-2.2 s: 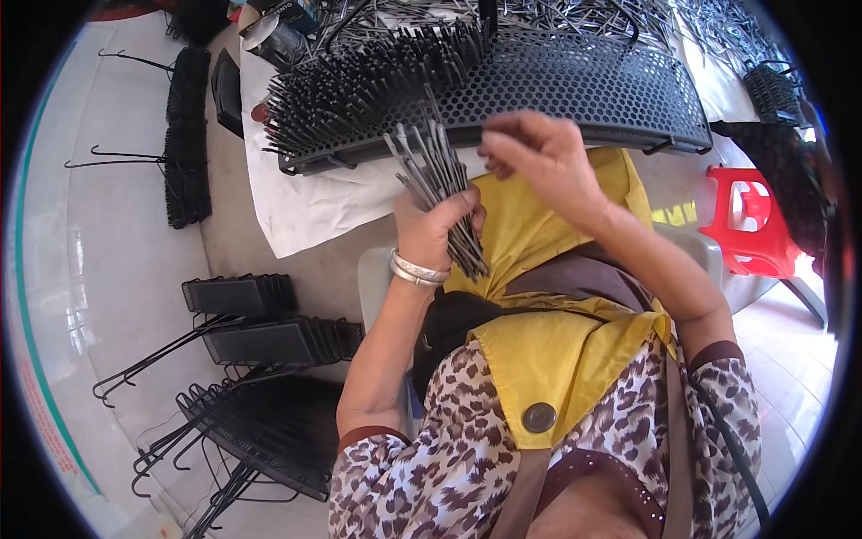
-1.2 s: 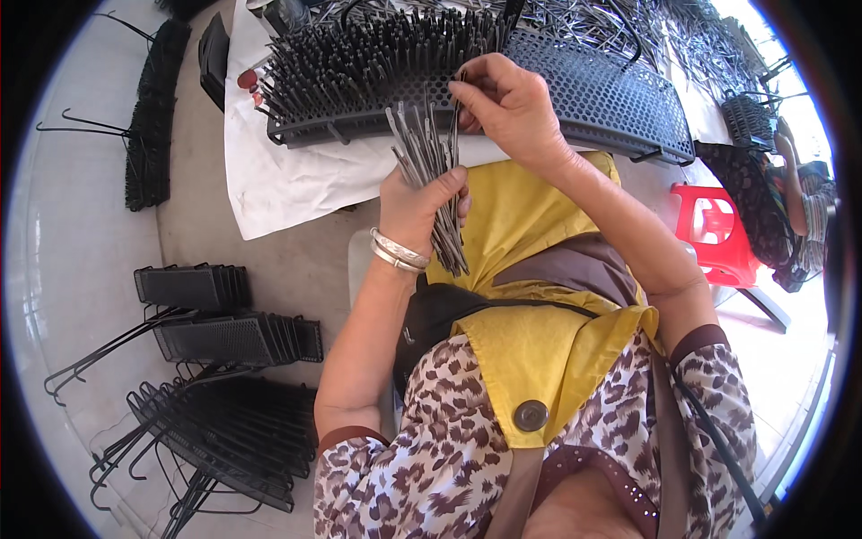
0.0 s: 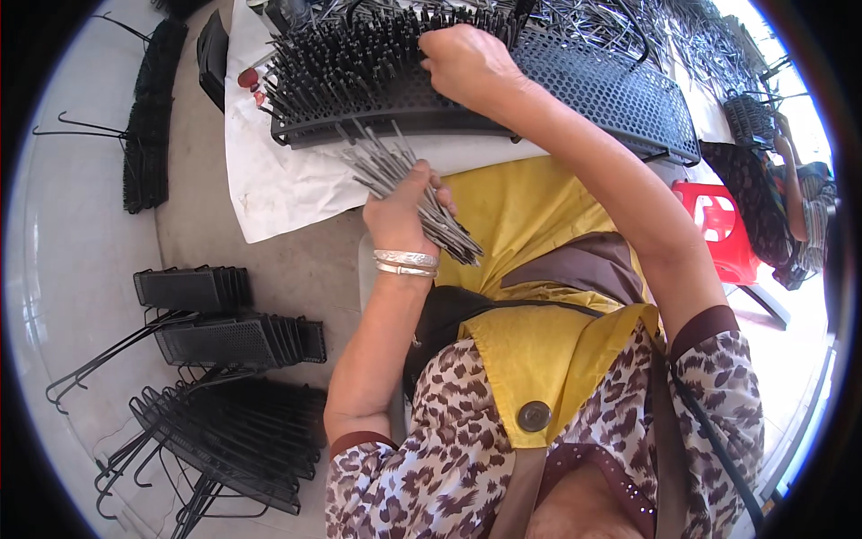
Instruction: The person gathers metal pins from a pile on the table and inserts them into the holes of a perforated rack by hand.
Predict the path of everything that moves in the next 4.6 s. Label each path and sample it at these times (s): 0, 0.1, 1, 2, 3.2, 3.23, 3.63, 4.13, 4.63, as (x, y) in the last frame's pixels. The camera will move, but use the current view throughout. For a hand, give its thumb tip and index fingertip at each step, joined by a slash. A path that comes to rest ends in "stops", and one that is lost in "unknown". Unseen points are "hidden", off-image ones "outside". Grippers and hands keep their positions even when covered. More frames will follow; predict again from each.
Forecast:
bundle of metal pins: (411, 195) (391, 194) (285, 195) (377, 198) (431, 226) (430, 222) (439, 220) (441, 227) (445, 233)
metal pin: hidden hidden hidden hidden hidden hidden (435, 145) (487, 76) (459, 70)
left hand: (418, 165)/(419, 169) (386, 161)/(388, 165) (277, 162)/(279, 168) (404, 179)/(392, 177) (458, 210)/(446, 205) (462, 212)/(447, 205) (475, 222)/(463, 212) (473, 226)/(463, 209) (478, 233)/(469, 218)
right hand: (425, 63)/(439, 59) (428, 77)/(441, 62) (563, 125)/(570, 87) unknown

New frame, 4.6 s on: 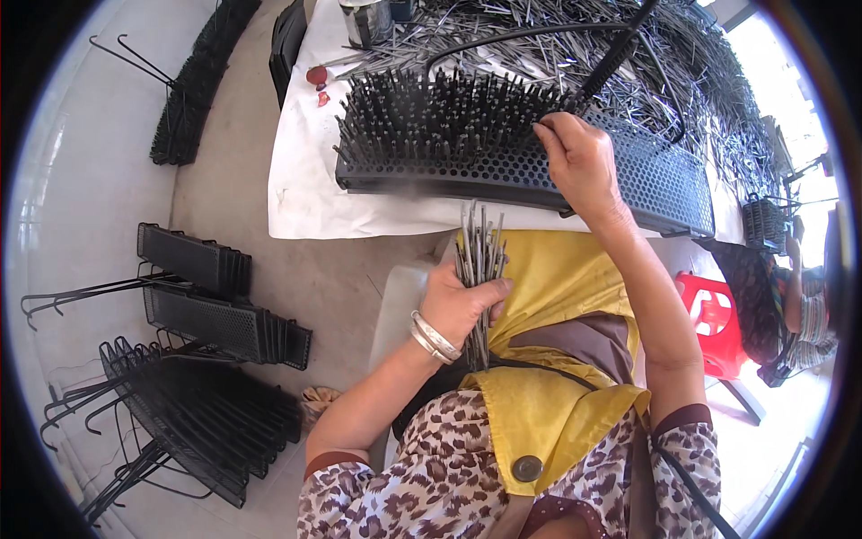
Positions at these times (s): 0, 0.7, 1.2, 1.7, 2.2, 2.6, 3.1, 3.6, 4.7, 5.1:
bundle of metal pins: (480, 276) (495, 283) (469, 276) (473, 275) (480, 275) (482, 276) (470, 280) (461, 274) (433, 267) (441, 233)
metal pin: hidden (527, 259) (575, 134) (528, 131) hidden hidden hidden hidden hidden hidden
metal pin: hidden hidden hidden hidden (511, 260) (523, 249) (550, 209) (534, 137) hidden hidden
left hand: (510, 284)/(504, 268) (524, 302)/(523, 287) (499, 276)/(495, 258) (503, 274)/(501, 255) (514, 279)/(510, 265) (512, 275)/(508, 265) (501, 281)/(494, 269) (486, 260)/(480, 253) (449, 256)/(449, 246) (462, 226)/(459, 217)
right hand: (541, 129)/(550, 133) (542, 226)/(540, 234) (608, 116)/(605, 119) (529, 130)/(546, 131) (511, 243)/(508, 246) (538, 213)/(534, 218) (583, 179)/(576, 178) (550, 125)/(555, 126) (470, 147)/(492, 140) (475, 222)/(448, 248)

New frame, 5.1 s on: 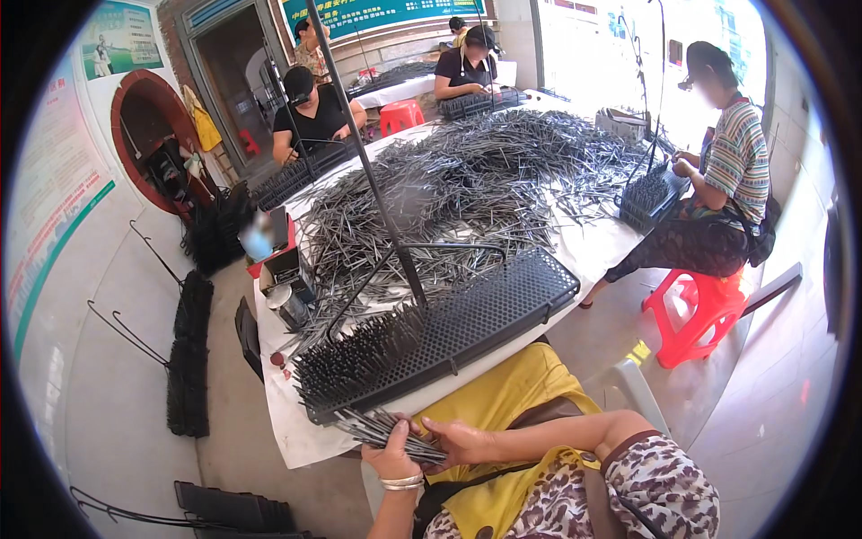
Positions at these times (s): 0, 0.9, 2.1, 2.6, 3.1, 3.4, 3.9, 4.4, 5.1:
bundle of metal pins: (391, 435) (409, 415) (428, 440) (422, 444) (419, 444) (415, 443) (429, 444) stops
few metal pins: hidden hidden (463, 418) (432, 323) (406, 331) hidden hidden hidden hidden
few metal pins: hidden hidden hidden hidden hidden hidden (455, 425) (416, 338) (400, 342)
left hand: (402, 424)/(396, 420) (434, 413)/(431, 411) (450, 433)/(442, 424) (441, 436)/(438, 432) (439, 438)/(434, 433) (438, 438)/(431, 432) (448, 437)/(443, 423) (443, 436)/(446, 431) (442, 437)/(441, 434)
right hand: (420, 416)/(415, 442) (444, 426)/(443, 429) (456, 398)/(459, 400) (439, 304)/(438, 299) (404, 323)/(417, 323) (408, 337)/(420, 330) (445, 414)/(446, 417) (415, 327)/(415, 325) (398, 339)/(404, 333)

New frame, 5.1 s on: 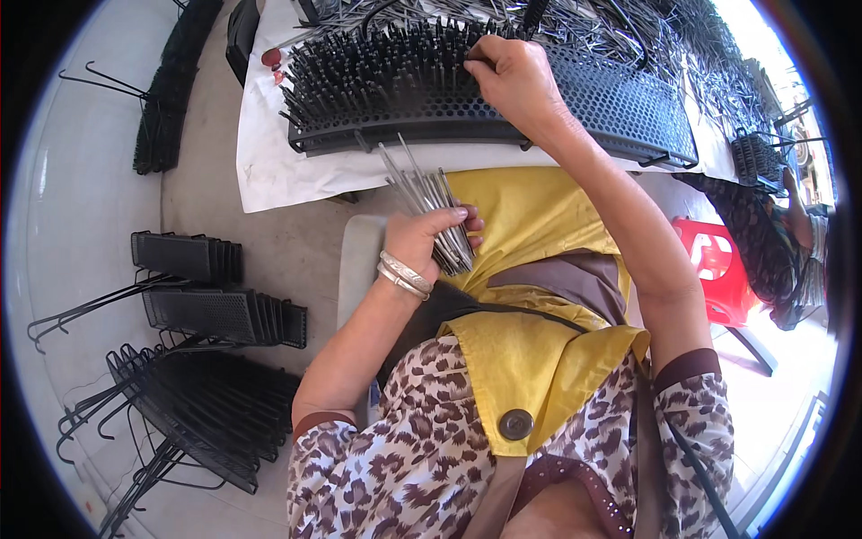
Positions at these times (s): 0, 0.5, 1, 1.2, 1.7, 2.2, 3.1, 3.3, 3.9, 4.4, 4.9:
bundle of metal pins: (434, 216) (434, 208) (421, 221) (445, 230) (426, 222) (422, 226) (445, 234) stops
few metal pins: hidden hidden hidden hidden hidden (519, 165) (529, 75) (525, 69) (491, 56) hidden hidden
left hand: (463, 212)/(462, 206) (465, 212)/(459, 201) (446, 230)/(439, 204) (470, 249)/(464, 213) (448, 241)/(445, 209) (450, 230)/(443, 221) unknown
right hand: (469, 63)/(478, 61) (465, 62)/(477, 61) (429, 202)/(448, 197) (457, 224)/(464, 225) (473, 231)/(479, 227) (534, 140)/(533, 136) (543, 61)/(543, 55) (526, 62)/(525, 54) (487, 58)/(494, 55) (512, 61)/(514, 56) (472, 41)/(471, 29)

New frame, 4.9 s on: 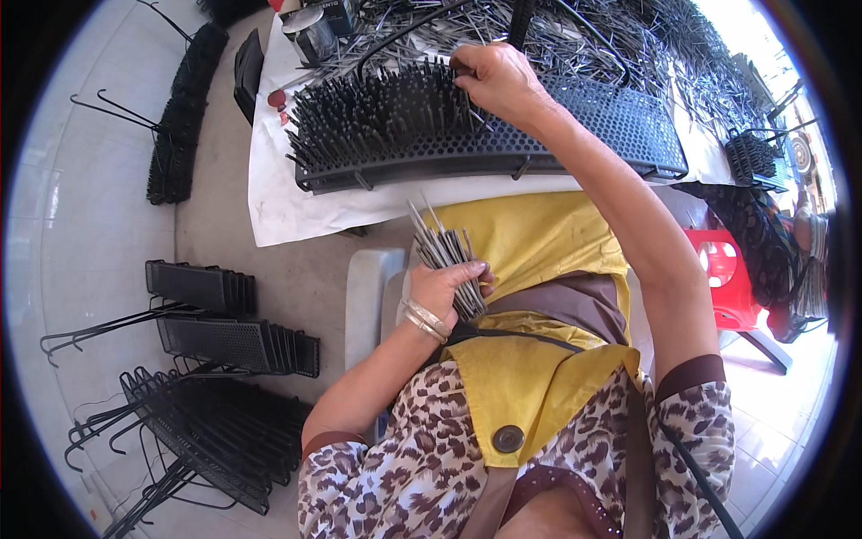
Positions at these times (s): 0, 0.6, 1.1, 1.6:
metal pin: hidden (473, 95) (475, 78) (455, 101)
right hand: (460, 78)/(458, 65) (471, 67)/(478, 59) (487, 37)/(498, 35) (469, 63)/(481, 60)

